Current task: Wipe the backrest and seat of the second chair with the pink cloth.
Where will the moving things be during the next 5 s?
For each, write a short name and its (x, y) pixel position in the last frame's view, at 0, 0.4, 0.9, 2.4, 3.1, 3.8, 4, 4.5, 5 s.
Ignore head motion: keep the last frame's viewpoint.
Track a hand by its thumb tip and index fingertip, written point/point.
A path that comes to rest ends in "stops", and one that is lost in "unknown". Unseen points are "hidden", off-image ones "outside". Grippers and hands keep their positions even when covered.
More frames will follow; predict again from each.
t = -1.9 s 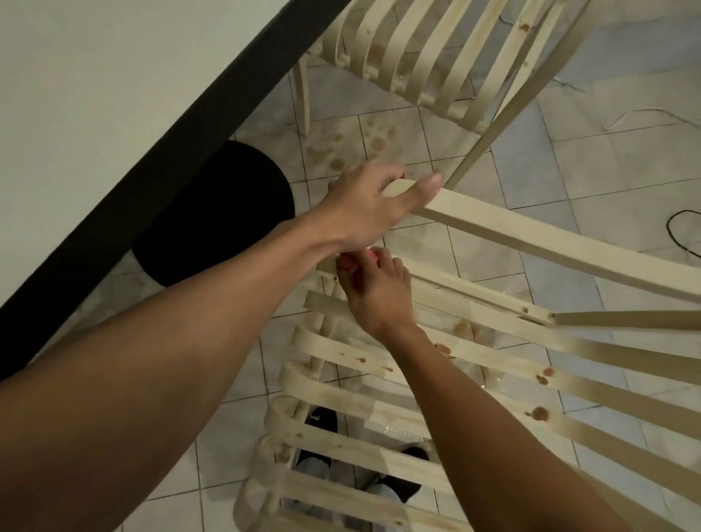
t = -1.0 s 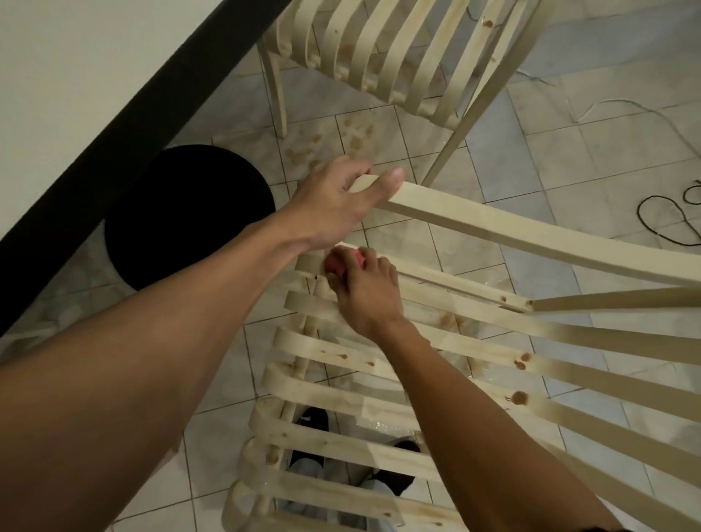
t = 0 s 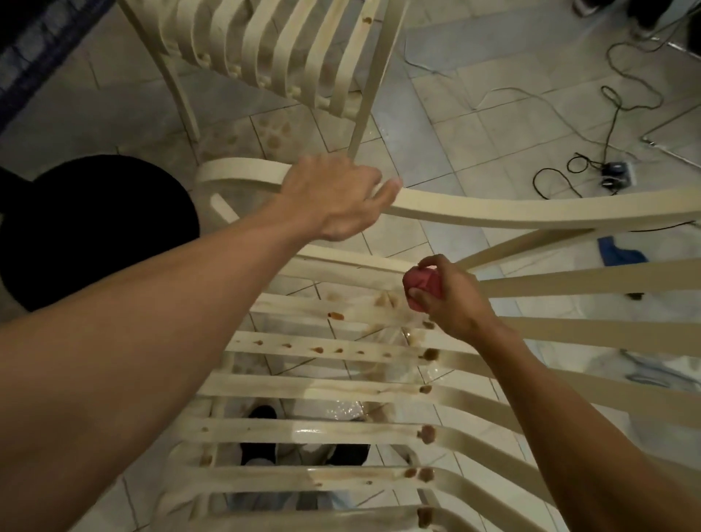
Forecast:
pink cloth: (423, 285) (440, 318) (437, 317) (409, 312) (424, 315) (380, 305) (389, 313) (386, 307) (345, 307)
left hand: (406, 174)/(367, 200) (405, 173)/(360, 201) (405, 173)/(359, 204) (406, 174)/(358, 208) (405, 174)/(368, 199) (405, 173)/(361, 202) (403, 174)/(356, 206) (346, 181)/(294, 195) (332, 176)/(314, 182)
right hand: (411, 290)/(418, 266) (438, 333)/(446, 312) (445, 326)/(442, 307) (407, 313)/(406, 306) (422, 323)/(423, 304) (375, 311)/(377, 302) (386, 312)/(384, 300) (380, 310)/(378, 297) (335, 314)/(336, 298)

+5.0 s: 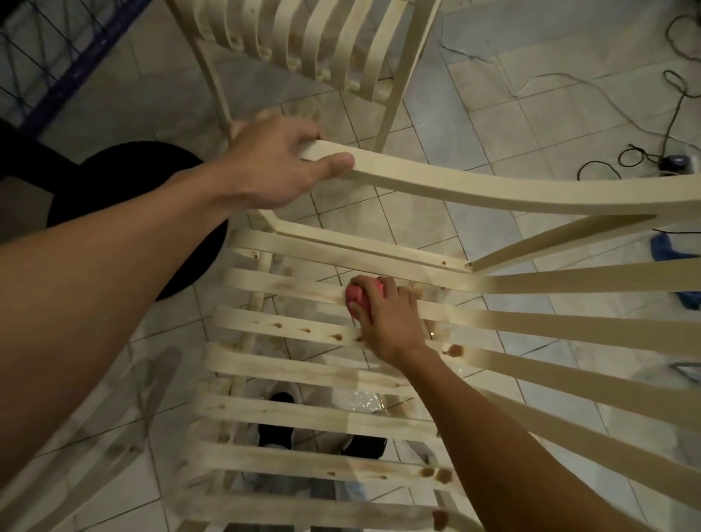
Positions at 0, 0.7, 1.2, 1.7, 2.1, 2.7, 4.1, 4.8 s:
pink cloth: (364, 294) (338, 285) (355, 288) (320, 284) (313, 281) (339, 292) (452, 307) (453, 310)
left hand: (353, 149)/(335, 157) (353, 144)/(332, 152) (351, 146)/(330, 152) (351, 148)/(331, 154) (352, 148)/(330, 153) (352, 148)/(330, 153) (350, 145)/(325, 154) (355, 250)/(352, 238)
right hand: (353, 300)/(355, 284) (326, 289)/(332, 279) (341, 289)/(348, 279) (311, 290)/(316, 274) (302, 281)/(311, 273) (325, 294)/(333, 278) (441, 330)/(444, 298) (436, 317)/(443, 291)

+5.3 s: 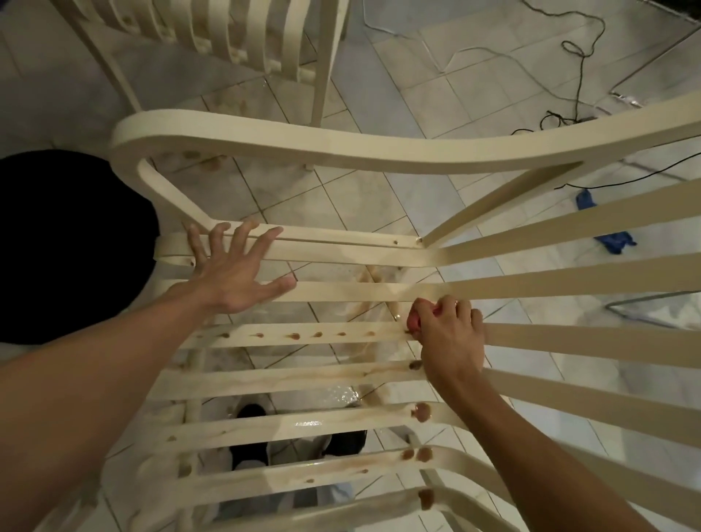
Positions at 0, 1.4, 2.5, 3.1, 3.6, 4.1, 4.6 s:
pink cloth: (422, 316) (393, 324) (377, 326) (304, 320) (391, 323) (320, 318) (310, 329)
left hand: (297, 279)/(279, 226) (294, 278)/(277, 229) (295, 278)/(277, 229) (295, 277)/(278, 232) (295, 276)/(278, 233) (296, 275)/(277, 228) (230, 283)/(204, 221)
right hand: (430, 337)/(424, 313) (394, 327)/(389, 313) (373, 322)/(372, 310) (297, 325)/(297, 313) (384, 322)/(383, 317) (310, 328)/(314, 316) (303, 335)/(303, 309)

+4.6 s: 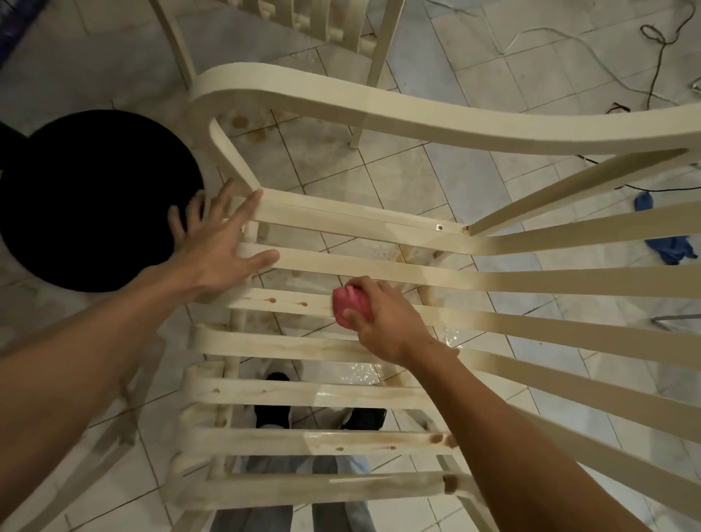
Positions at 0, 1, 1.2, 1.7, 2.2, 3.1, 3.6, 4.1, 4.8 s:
pink cloth: (352, 304) (317, 295) (269, 290) (284, 292) (236, 294) (209, 235) (339, 258) (424, 271) (462, 341)
left hand: (279, 250)/(259, 187) (279, 251)/(255, 188) (277, 249)/(255, 189) (189, 242)/(219, 247) (187, 246)/(221, 244) (174, 242)/(221, 237) (175, 243)/(201, 240) (292, 237)/(275, 201) (332, 285)/(323, 238)
right hand: (345, 309)/(346, 284) (310, 295)/(311, 285) (262, 292)/(268, 281) (274, 293)/(281, 282) (222, 294)/(233, 277) (193, 244)/(200, 234) (325, 257)/(329, 250) (423, 269)/(416, 258) (464, 382)/(465, 335)

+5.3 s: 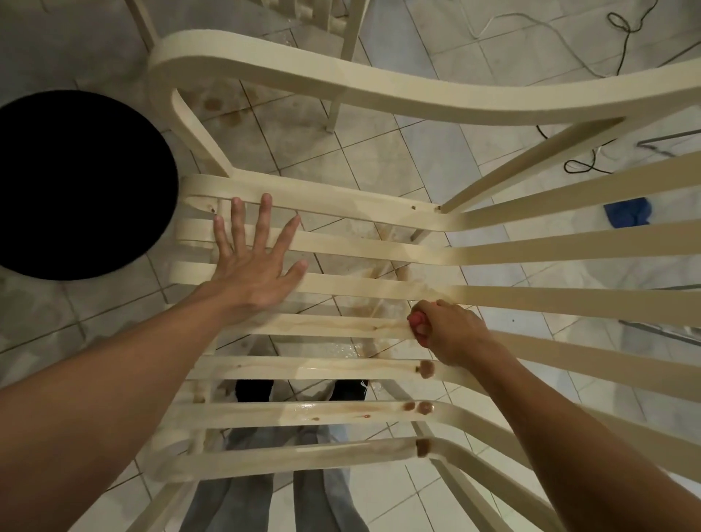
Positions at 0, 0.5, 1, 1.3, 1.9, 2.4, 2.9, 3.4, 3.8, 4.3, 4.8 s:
pink cloth: (419, 322) (362, 314) (426, 321) (407, 317) (381, 320) (397, 317) (403, 322) (354, 318) (402, 320) (330, 320) (303, 315)
right hand: (417, 327)/(414, 318) (360, 324)/(354, 313) (423, 354)/(424, 315) (404, 330)/(402, 320) (375, 320)/(372, 315) (392, 321)/(390, 315) (395, 322)/(393, 310) (346, 322)/(346, 312) (396, 324)/(397, 316) (324, 324)/(326, 309) (290, 321)/(297, 312)

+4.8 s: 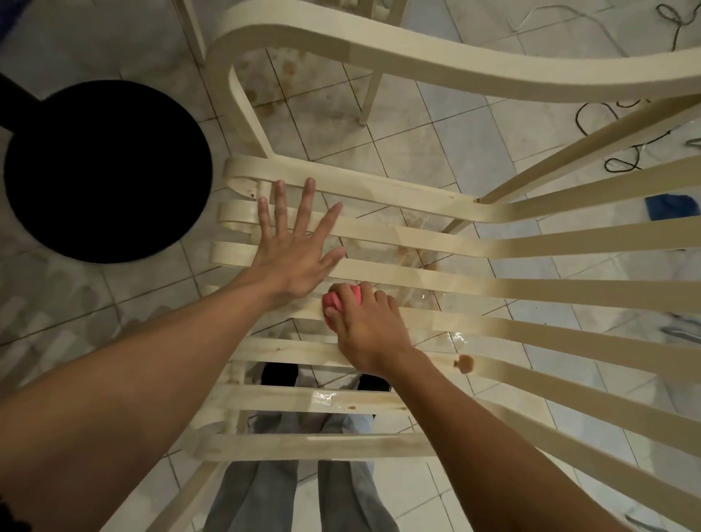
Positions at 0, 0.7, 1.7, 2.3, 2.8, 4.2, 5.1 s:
pink cloth: (341, 301) (309, 296) (331, 302) (451, 312) (305, 300) (240, 295) (209, 286)
left hand: (345, 247)/(338, 198) (229, 235)/(215, 218) (225, 236)/(212, 221) (225, 235)/(209, 219) (222, 241)/(214, 222) (156, 261)/(208, 277) (158, 260)/(227, 279)
right hand: (329, 306)/(334, 298) (296, 300)/(300, 293) (320, 308)/(321, 295) (439, 314)/(443, 312) (291, 305)/(296, 290) (218, 295)/(234, 284) (196, 295)/(211, 281)

